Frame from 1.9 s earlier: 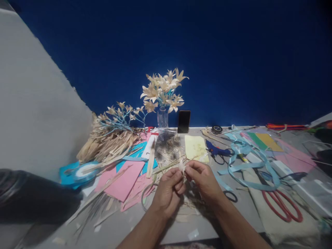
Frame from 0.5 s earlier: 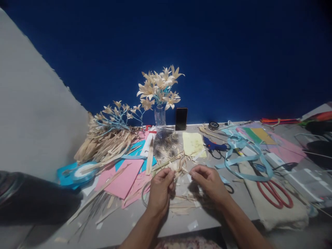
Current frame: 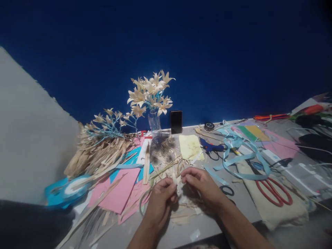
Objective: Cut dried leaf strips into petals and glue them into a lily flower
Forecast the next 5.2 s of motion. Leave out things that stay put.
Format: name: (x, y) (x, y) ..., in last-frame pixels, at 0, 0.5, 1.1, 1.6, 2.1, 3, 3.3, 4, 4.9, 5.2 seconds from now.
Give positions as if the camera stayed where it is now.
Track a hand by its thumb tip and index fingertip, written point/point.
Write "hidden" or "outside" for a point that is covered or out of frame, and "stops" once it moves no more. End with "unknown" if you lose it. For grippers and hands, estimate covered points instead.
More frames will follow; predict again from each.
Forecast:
small dried-leaf petal piece: (176, 182) (154, 184) (152, 187) (150, 189) (153, 186) (154, 183) (157, 182) (155, 181) (154, 179) (147, 178)
left hand: (177, 183)/(173, 189) (156, 188)/(153, 191) (151, 192)/(148, 194) (151, 195)/(146, 197) (154, 191)/(150, 193) (155, 188)/(152, 190) (157, 187)/(154, 190) (156, 184)/(153, 188) (155, 183)/(151, 188) (148, 182)/(144, 185)
right hand: (185, 174)/(183, 176) (219, 192)/(219, 197) (196, 194)/(195, 201) (213, 202)/(213, 206) (207, 177)/(204, 179) (193, 171)/(192, 175) (191, 171)/(188, 172) (170, 184)/(174, 184) (173, 199)/(171, 202) (183, 183)/(181, 188)

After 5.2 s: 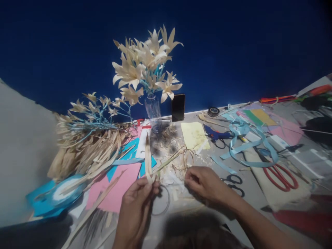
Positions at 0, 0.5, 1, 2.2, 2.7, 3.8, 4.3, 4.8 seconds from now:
small dried-leaf petal piece: (151, 178) (161, 182) (167, 176) (162, 179) (160, 178) (179, 186) (174, 177) (172, 176)
left hand: (153, 184)/(148, 185) (163, 189)/(158, 189) (171, 183)/(164, 182) (165, 185)/(161, 185) (163, 185)/(157, 184) (180, 190)/(177, 191) (175, 180)/(170, 181) (173, 178)/(169, 182)
right hand: (191, 178)/(190, 183) (208, 160)/(203, 159) (214, 159)/(213, 160) (203, 178)/(205, 184) (205, 207)/(208, 206) (197, 185)/(198, 192) (191, 171)/(192, 171) (200, 167)/(200, 169)

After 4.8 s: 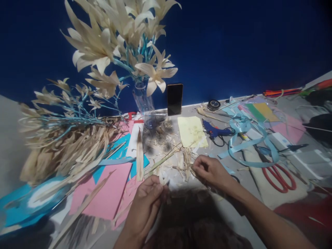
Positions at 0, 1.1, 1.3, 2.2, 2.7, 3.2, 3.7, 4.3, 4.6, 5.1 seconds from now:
small dried-leaf petal piece: (164, 181) (154, 180) (154, 179) hidden hidden (135, 187) (114, 191) (131, 208) (130, 207) (139, 201)
left hand: (165, 184)/(161, 187) (153, 182)/(153, 190) (152, 183)/(153, 191) (143, 182)/(150, 193) (150, 183)/(150, 191) (133, 190)/(130, 193) (119, 199)/(113, 199) (128, 218)/(120, 212) (127, 217)/(120, 213) (134, 212)/(129, 206)
right hand: (196, 168)/(197, 170) (182, 159)/(182, 163) (180, 147)/(179, 149) (153, 140)/(155, 141) (162, 143)/(165, 142) (192, 170)/(194, 172) (211, 183)/(210, 185) (212, 172)/(207, 169) (196, 186)/(196, 190) (191, 202)/(192, 204)

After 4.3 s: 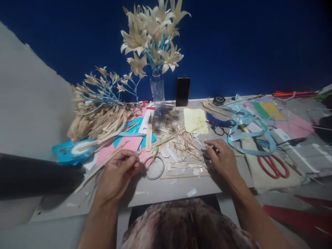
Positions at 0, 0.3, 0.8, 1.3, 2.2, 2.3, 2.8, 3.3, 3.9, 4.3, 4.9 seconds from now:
small dried-leaf petal piece: (141, 154) (141, 155) (147, 153) (153, 157) (172, 165) (179, 166) (183, 167) (174, 159) (176, 163) (179, 163) (180, 163)
left hand: (139, 157)/(134, 157) (139, 158)/(133, 158) (143, 157)/(140, 156) (154, 163)/(150, 163) (171, 168)/(168, 171) (176, 168)/(172, 172) (183, 167)/(179, 169) (173, 161)/(167, 160) (176, 165)/(170, 165) (176, 165)/(171, 165) (177, 165)/(174, 166)
right hand: (206, 148)/(203, 147) (193, 161)/(192, 165) (186, 171)/(187, 173) (189, 166)/(190, 170) (201, 167)/(198, 168) (199, 168)/(196, 170) (193, 169)/(189, 168) (195, 164)/(194, 163) (194, 166)/(192, 165) (190, 166)/(189, 162) (189, 160)/(187, 164)

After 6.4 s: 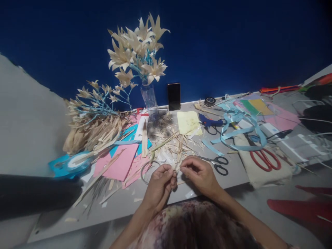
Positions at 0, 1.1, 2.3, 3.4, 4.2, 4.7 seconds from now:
small dried-leaf petal piece: (176, 167) (166, 168) (173, 165) (166, 164) hidden hidden
left hand: (175, 169)/(171, 171) (166, 172)/(164, 172) (170, 164)/(169, 170) (169, 165)/(166, 165) (143, 136)/(139, 139) unknown
right hand: (182, 168)/(181, 170) (166, 174)/(167, 174) (174, 164)/(177, 166) (166, 164)/(169, 170) (185, 153)/(182, 155) (183, 151)/(184, 155)

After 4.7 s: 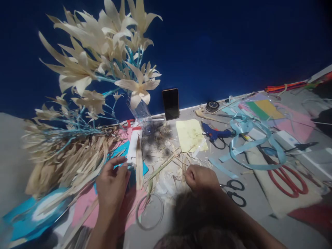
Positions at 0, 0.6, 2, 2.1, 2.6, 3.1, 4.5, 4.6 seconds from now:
thin dried leaf strip: hidden (185, 180) (180, 189) (179, 192) (171, 210) (180, 204) hidden hidden
right hand: (188, 174)/(190, 179) (199, 174)/(199, 177) (199, 177)/(198, 183) (200, 175)/(196, 178) (186, 179)/(182, 180) (183, 186)/(179, 189) (188, 167)/(189, 173) (189, 175)/(191, 181)

